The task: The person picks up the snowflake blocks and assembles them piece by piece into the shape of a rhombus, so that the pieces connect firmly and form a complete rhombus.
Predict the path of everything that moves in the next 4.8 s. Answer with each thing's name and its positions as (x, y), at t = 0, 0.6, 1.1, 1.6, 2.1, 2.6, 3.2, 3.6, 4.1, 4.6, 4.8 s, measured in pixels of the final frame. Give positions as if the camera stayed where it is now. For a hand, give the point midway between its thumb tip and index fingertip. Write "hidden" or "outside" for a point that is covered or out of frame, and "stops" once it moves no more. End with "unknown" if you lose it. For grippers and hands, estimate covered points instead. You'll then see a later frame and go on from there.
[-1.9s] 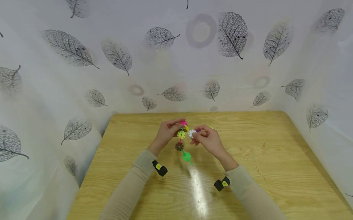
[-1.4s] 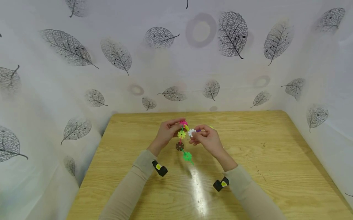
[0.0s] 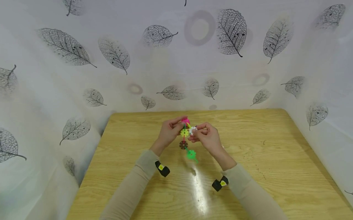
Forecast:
multicolored snowflake block chain: (185, 135) (186, 134) (186, 137) (187, 139) (188, 140) (189, 141) (185, 140) stops
white snowflake block: (193, 131) (194, 129) (193, 130) (192, 131) (191, 131) (191, 132) (187, 129) stops
left hand: (186, 120) (186, 119) (185, 123) (190, 126) (192, 130) (192, 131) (188, 129) stops
right hand: (194, 130) (196, 129) (195, 129) (193, 130) (193, 129) (193, 130) (209, 128) (218, 138) (220, 146) stops

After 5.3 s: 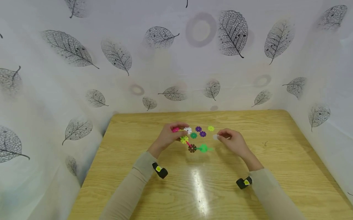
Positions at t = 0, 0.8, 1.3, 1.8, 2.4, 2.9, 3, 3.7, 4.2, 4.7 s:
white snowflake block: (216, 137) (202, 132) (198, 131) (196, 131) (195, 131) (195, 132) (195, 132) (194, 132) (192, 131) (191, 131)
right hand: (218, 136) (204, 132) (199, 132) (197, 131) (195, 133) (196, 133) (196, 133) (196, 133) (203, 127) (211, 129)

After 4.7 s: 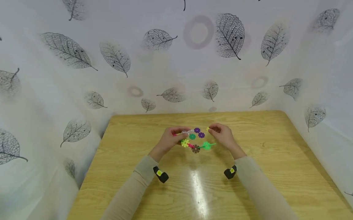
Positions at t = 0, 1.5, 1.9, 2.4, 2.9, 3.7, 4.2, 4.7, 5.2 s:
white snowflake block: (185, 134) (184, 136) (184, 136) (184, 135) (184, 135) (184, 135) (183, 135) (185, 135) (186, 142)
yellow snowflake block: (209, 130) (208, 131) (204, 130) (198, 131) (196, 132) (195, 132) stops
right hand: (209, 129) (209, 131) (205, 128) (200, 130) (198, 130) (196, 132) stops

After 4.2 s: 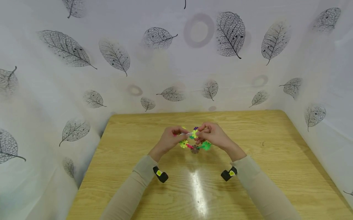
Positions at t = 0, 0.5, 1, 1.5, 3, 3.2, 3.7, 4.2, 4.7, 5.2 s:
multicolored snowflake block chain: (184, 144) (185, 145) (186, 148) (187, 151) (183, 152) stops
white snowflake block: (183, 134) (185, 134) (186, 142) (185, 145) (181, 146) stops
yellow snowflake block: (195, 133) (195, 132) (194, 133) (193, 135) (188, 136) stops

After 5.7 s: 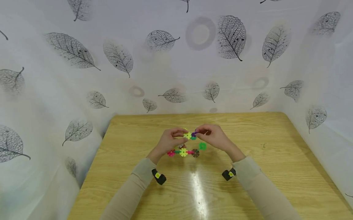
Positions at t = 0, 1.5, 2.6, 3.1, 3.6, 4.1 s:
multicolored snowflake block chain: (184, 152) (184, 151) (187, 150) (189, 150) (189, 152) (192, 154)

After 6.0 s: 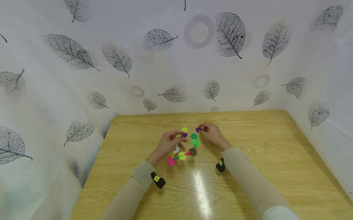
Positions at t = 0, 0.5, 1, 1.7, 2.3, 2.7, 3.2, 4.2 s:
purple snowflake block: (199, 130) (198, 129) (200, 131) (196, 126) (193, 127) (191, 128) stops
right hand: (199, 129) (198, 129) (200, 131) (196, 125) (193, 125) (191, 126) stops

